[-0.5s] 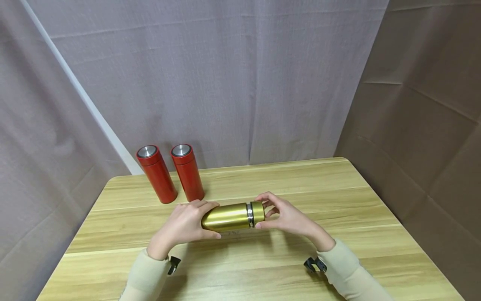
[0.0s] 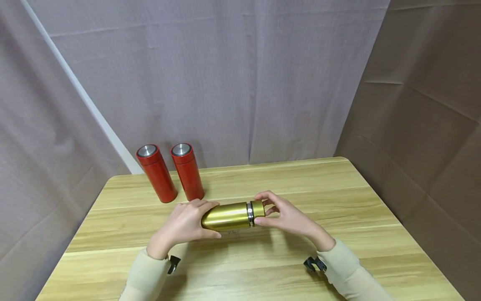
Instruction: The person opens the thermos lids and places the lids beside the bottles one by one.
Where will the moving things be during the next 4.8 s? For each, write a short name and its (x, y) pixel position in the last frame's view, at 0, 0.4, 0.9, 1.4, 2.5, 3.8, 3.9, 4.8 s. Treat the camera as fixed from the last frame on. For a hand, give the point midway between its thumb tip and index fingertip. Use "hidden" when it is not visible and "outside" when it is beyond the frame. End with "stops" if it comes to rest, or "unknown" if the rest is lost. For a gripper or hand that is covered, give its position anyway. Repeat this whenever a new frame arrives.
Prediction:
gold thermos lid: (259, 212) (259, 211) (259, 213) (259, 213) (261, 212) (262, 210) (267, 201) (292, 180)
right hand: (263, 209) (263, 206) (262, 211) (262, 213) (264, 213) (268, 210) (273, 204) (297, 182)

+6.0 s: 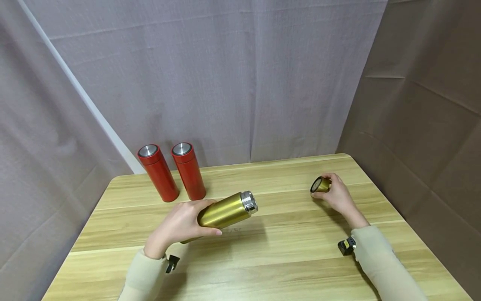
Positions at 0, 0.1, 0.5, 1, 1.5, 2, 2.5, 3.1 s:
gold thermos bottle: (221, 214) (221, 214) (221, 215) (221, 214) (222, 214) (222, 214) (219, 205) (205, 194)
gold thermos lid: (320, 185) (320, 185) (320, 187) (321, 186) (325, 187) (325, 194) stops
left hand: (229, 217) (229, 217) (229, 218) (229, 218) (229, 218) (230, 218) (226, 210) (215, 196)
right hand: (325, 184) (326, 184) (325, 185) (326, 185) (331, 186) (333, 194) stops

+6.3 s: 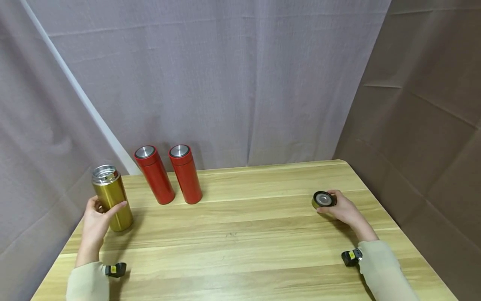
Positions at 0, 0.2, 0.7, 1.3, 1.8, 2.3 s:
gold thermos bottle: (113, 199) (115, 200) (111, 202) (106, 206) stops
left hand: (126, 198) (127, 199) (124, 202) (116, 204) (84, 191) (99, 184)
right hand: (330, 199) (330, 199) (330, 199) (331, 198) (336, 187) (333, 178)

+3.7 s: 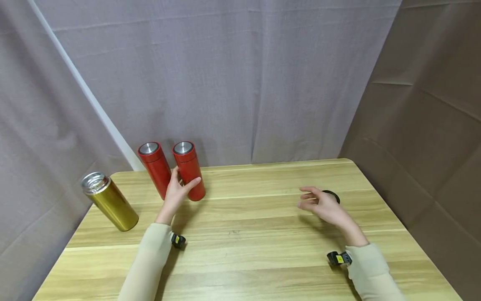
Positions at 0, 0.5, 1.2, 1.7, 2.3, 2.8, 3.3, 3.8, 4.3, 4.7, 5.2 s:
red thermos bottle: (192, 176) (192, 177) (203, 183) (215, 195) (228, 206) (236, 212) (240, 217) (238, 221) (235, 227) (232, 230) (230, 230)
red thermos lid: (184, 150) (184, 151) (209, 160) (230, 173) (252, 191) (265, 199) (271, 206) (268, 203) (269, 208) (265, 212) (266, 211)
left hand: (201, 171) (205, 174) (215, 183) (228, 195) (239, 210) (245, 214) (248, 220) (248, 224) (246, 229) (245, 232) (243, 232)
right hand: (306, 194) (299, 199) (295, 196) (294, 193) (282, 192) (277, 197) (276, 200) (272, 198) (271, 204) (269, 207) (268, 207)

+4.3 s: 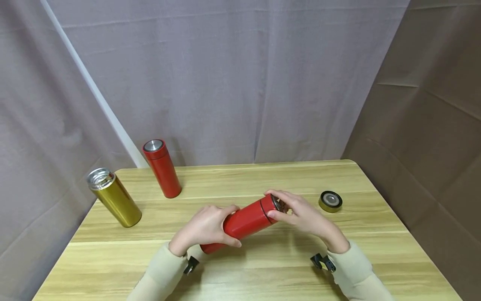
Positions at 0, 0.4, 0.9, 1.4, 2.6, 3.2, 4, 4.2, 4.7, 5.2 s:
red thermos bottle: (238, 225) (235, 228) (233, 228) (231, 228) (229, 214) (228, 219) stops
red thermos lid: (272, 207) (268, 210) (269, 210) (266, 212) (263, 203) (264, 209) (265, 208) (264, 210) (265, 215) (262, 211)
left hand: (249, 228) (248, 231) (246, 231) (244, 231) (236, 216) (239, 220) (238, 219) stops
right hand: (275, 203) (273, 206) (272, 206) (269, 207) (266, 198) (269, 211) (270, 203) (268, 207) (268, 217) (268, 208)

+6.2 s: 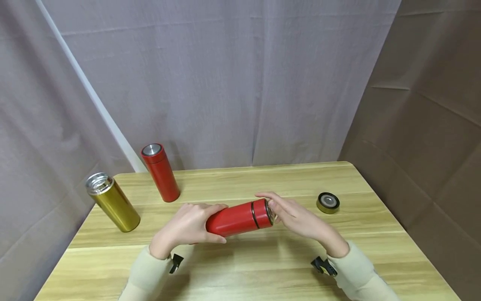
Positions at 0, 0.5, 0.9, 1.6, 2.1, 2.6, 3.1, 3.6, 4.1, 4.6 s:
red thermos lid: (262, 213) (261, 217) (264, 217) (263, 215) (264, 216) (262, 213) (263, 213) (266, 214) (269, 213) (275, 203)
right hand: (269, 200) (266, 217) (267, 211) (267, 212) (269, 217) (266, 214) (266, 213) (269, 216) (273, 216) (281, 208)

